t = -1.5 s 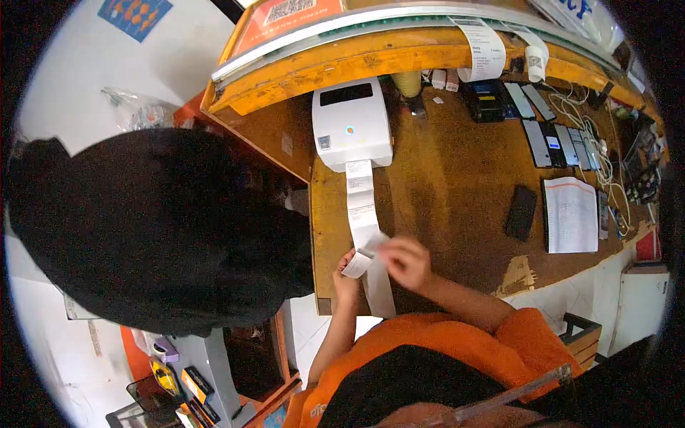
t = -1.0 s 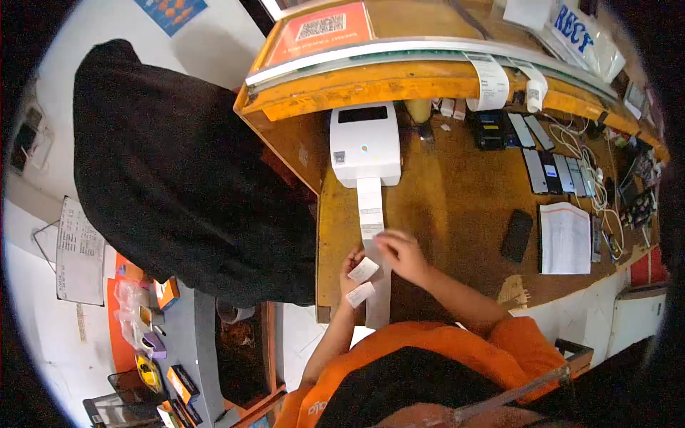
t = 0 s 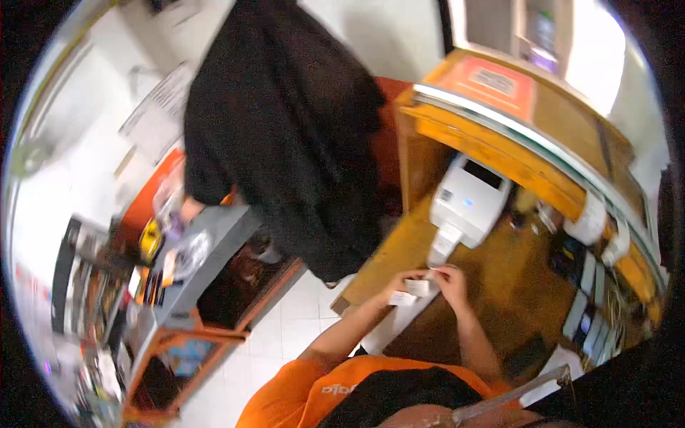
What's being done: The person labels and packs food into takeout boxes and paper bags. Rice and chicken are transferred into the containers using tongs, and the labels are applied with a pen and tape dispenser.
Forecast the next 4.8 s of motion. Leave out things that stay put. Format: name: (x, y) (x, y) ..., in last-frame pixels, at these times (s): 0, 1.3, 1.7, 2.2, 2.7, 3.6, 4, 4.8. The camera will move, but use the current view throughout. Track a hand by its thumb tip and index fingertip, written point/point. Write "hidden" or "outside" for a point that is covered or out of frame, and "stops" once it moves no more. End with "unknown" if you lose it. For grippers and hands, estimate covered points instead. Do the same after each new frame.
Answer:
white printed label: (401, 300) (176, 358) (149, 326) (128, 327) (135, 315) hidden hidden (132, 290)
white printed label: (416, 287) (167, 345) (144, 314) (122, 316) (129, 302) (124, 287) (138, 283) (133, 282)
white printed label: (438, 257) (174, 315) (170, 270) stops
closed orange takeout box: hidden (147, 287) (147, 287) (147, 287) (138, 289) (113, 282) stops
small white carton: hidden (136, 284) (136, 284) (136, 284) (134, 281) (165, 250) stops
left hand: (421, 296)/(428, 274) (170, 337)/(169, 327) (147, 308)/(149, 302) (124, 310)/(127, 307) (132, 297)/(134, 295) (133, 289)/(126, 288) (133, 306)/(128, 306) (131, 281)/(127, 281)
right hand: (436, 274)/(435, 270) (171, 311)/(172, 309) (166, 268)/(165, 262) (165, 283)/(165, 266) (132, 295)/(127, 277) (129, 284)/(129, 280) (142, 284)/(142, 278) (129, 289)/(130, 288)

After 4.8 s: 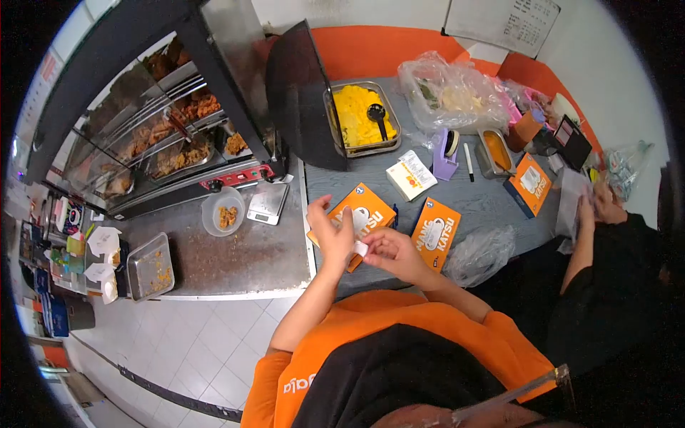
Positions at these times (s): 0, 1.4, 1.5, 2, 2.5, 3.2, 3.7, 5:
white printed label: (361, 248) (358, 233) (366, 228) hidden hidden hidden hidden hidden
white printed label: (359, 219) (281, 249) (299, 239) (366, 221) hidden hidden hidden hidden
white printed label: (432, 233) (432, 233) (432, 233) (407, 218) (375, 200) (339, 208) hidden hidden
closed orange takeout box: (435, 233) (435, 233) (435, 233) (436, 230) (381, 212) (352, 212) (365, 226) (466, 189)
closed orange takeout box: (356, 220) (299, 252) (316, 240) (373, 221) (372, 228) (370, 236) (370, 236) (460, 210)
closed orange takeout box: (363, 246) (363, 246) (363, 246) (363, 246) (363, 246) (363, 246) (363, 246) (451, 225)
small white carton: (411, 174) (411, 174) (411, 174) (411, 174) (411, 174) (395, 149) (348, 205) (462, 176)
left hand: (346, 211)/(330, 199) (308, 281)/(272, 253) (320, 273)/(288, 240) (368, 255)/(354, 215) (369, 241)/(334, 213) (317, 236)/(306, 218) (290, 249)/(305, 242) (438, 179)/(440, 191)
right hand: (369, 254)/(362, 243) (354, 261)/(350, 239) (360, 261)/(357, 237) (418, 220)/(438, 192) (371, 210)/(388, 180) (385, 177)/(409, 137) (377, 177)/(393, 153) (502, 184)/(477, 182)

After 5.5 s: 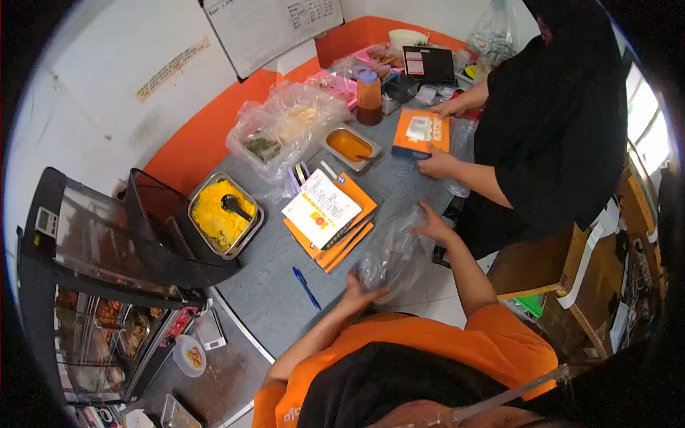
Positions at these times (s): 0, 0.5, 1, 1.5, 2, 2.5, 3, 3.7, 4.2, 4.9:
clear plastic bag: (393, 257) (298, 324) (257, 250) stops
open box of rice and chicken: (143, 426) (143, 426) (143, 426) (143, 426) (143, 426) (143, 426) (154, 420) outside outside (264, 351)
open box of rice and chicken: outside outside outside outside outside outside outside outside (208, 392) (214, 313)
left hand: (381, 288)/(352, 271) (248, 335)/(253, 331) (241, 353)/(221, 360) outside outside outside outside outside (193, 386)/(199, 387) (200, 340)/(207, 344)
right hand: (411, 233)/(418, 204) (338, 305)/(328, 291) (274, 273)/(255, 258) (186, 424)/(166, 418) unknown

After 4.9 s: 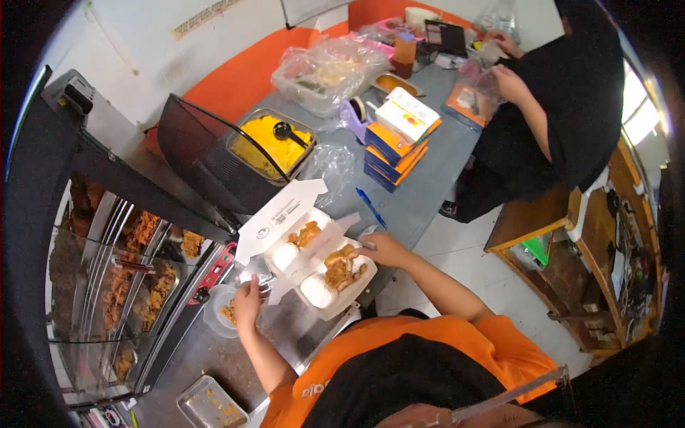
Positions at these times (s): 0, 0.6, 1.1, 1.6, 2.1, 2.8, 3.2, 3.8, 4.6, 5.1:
curled white order receipt: hidden (350, 176) (272, 211) (260, 238) (251, 260) (256, 302) (258, 304) (258, 302) (281, 257) (309, 278)
black serving spoon: (285, 132) (285, 132) (282, 131) (287, 128) (276, 124) (270, 155) (269, 166) (271, 169) (280, 138) (309, 216)
left hand: (254, 277)/(259, 284) (367, 221)/(343, 185) (302, 239)/(266, 213) unknown
right hand: (359, 251)/(359, 247) (362, 183)/(330, 157) (284, 144)/(290, 136) (296, 138)/(300, 125) (276, 123)/(280, 120) (281, 158)/(283, 156) (282, 163)/(283, 164) (291, 176)/(289, 171) (288, 131)/(292, 142) (327, 218)/(327, 217)

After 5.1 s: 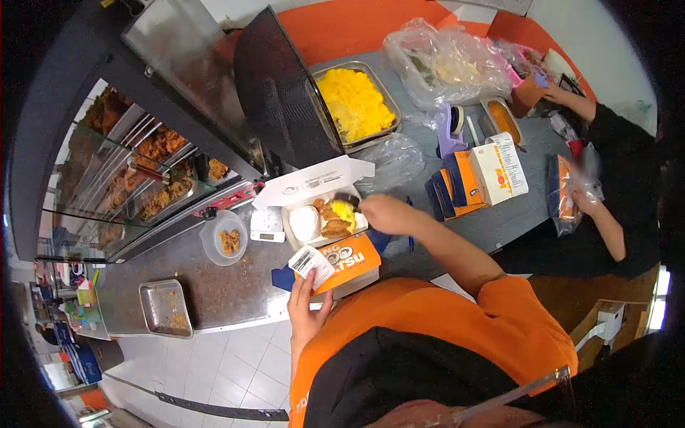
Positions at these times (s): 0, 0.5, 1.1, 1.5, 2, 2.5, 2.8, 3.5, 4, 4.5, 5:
curled white order receipt: (310, 266) (295, 251) (291, 242) (290, 241) (291, 243) (291, 243) (290, 243) (235, 277) (239, 275) (241, 266) (269, 231)
black serving spoon: (348, 201) (378, 127) (360, 131) hidden hidden hidden (355, 128) (387, 157) (366, 254) (404, 171) (342, 132)
left hand: (328, 292)/(311, 271) (314, 274)/(292, 253) (308, 262)/(284, 242) (308, 261)/(284, 240) (308, 262)/(283, 241) (308, 261)/(282, 241) (309, 262)/(280, 242) (255, 293)/(224, 280) (251, 289)/(223, 276) (254, 281)/(222, 268) (290, 256)/(251, 232)
right hand: (363, 213)/(364, 212) (385, 126)/(386, 133) (361, 126)/(363, 129) (352, 136)/(354, 137) (354, 133)/(355, 133) (347, 148)/(357, 137) (350, 140)/(363, 131) (391, 171)/(408, 186) (380, 267)/(382, 260) (414, 193)/(407, 202) (412, 61)/(415, 59)

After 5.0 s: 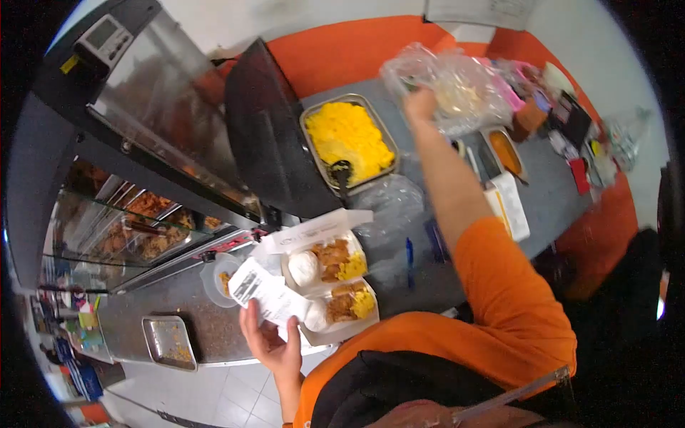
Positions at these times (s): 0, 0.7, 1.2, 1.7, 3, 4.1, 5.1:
curled white order receipt: (268, 296) (268, 276) (260, 323) (248, 350) (473, 215) (471, 182) (540, 192)
green sauce packets: hidden (423, 92) (433, 68) (327, 234) (377, 298) stops
brown sauce packet: hidden hidden hidden hidden hidden (526, 98) (585, 158)
left hand: (289, 319)/(249, 299) (302, 305)/(244, 276) (293, 346)/(236, 326) (277, 368)/(229, 351) (481, 246)/(465, 214) (476, 201)/(473, 172) (555, 240)/(550, 199)
right hand: (411, 94)/(413, 91) (426, 104)/(430, 101) (427, 69)/(432, 65) (322, 242)/(328, 232) (535, 97)/(531, 96) (532, 103)/(532, 103) (596, 152)/(592, 151)

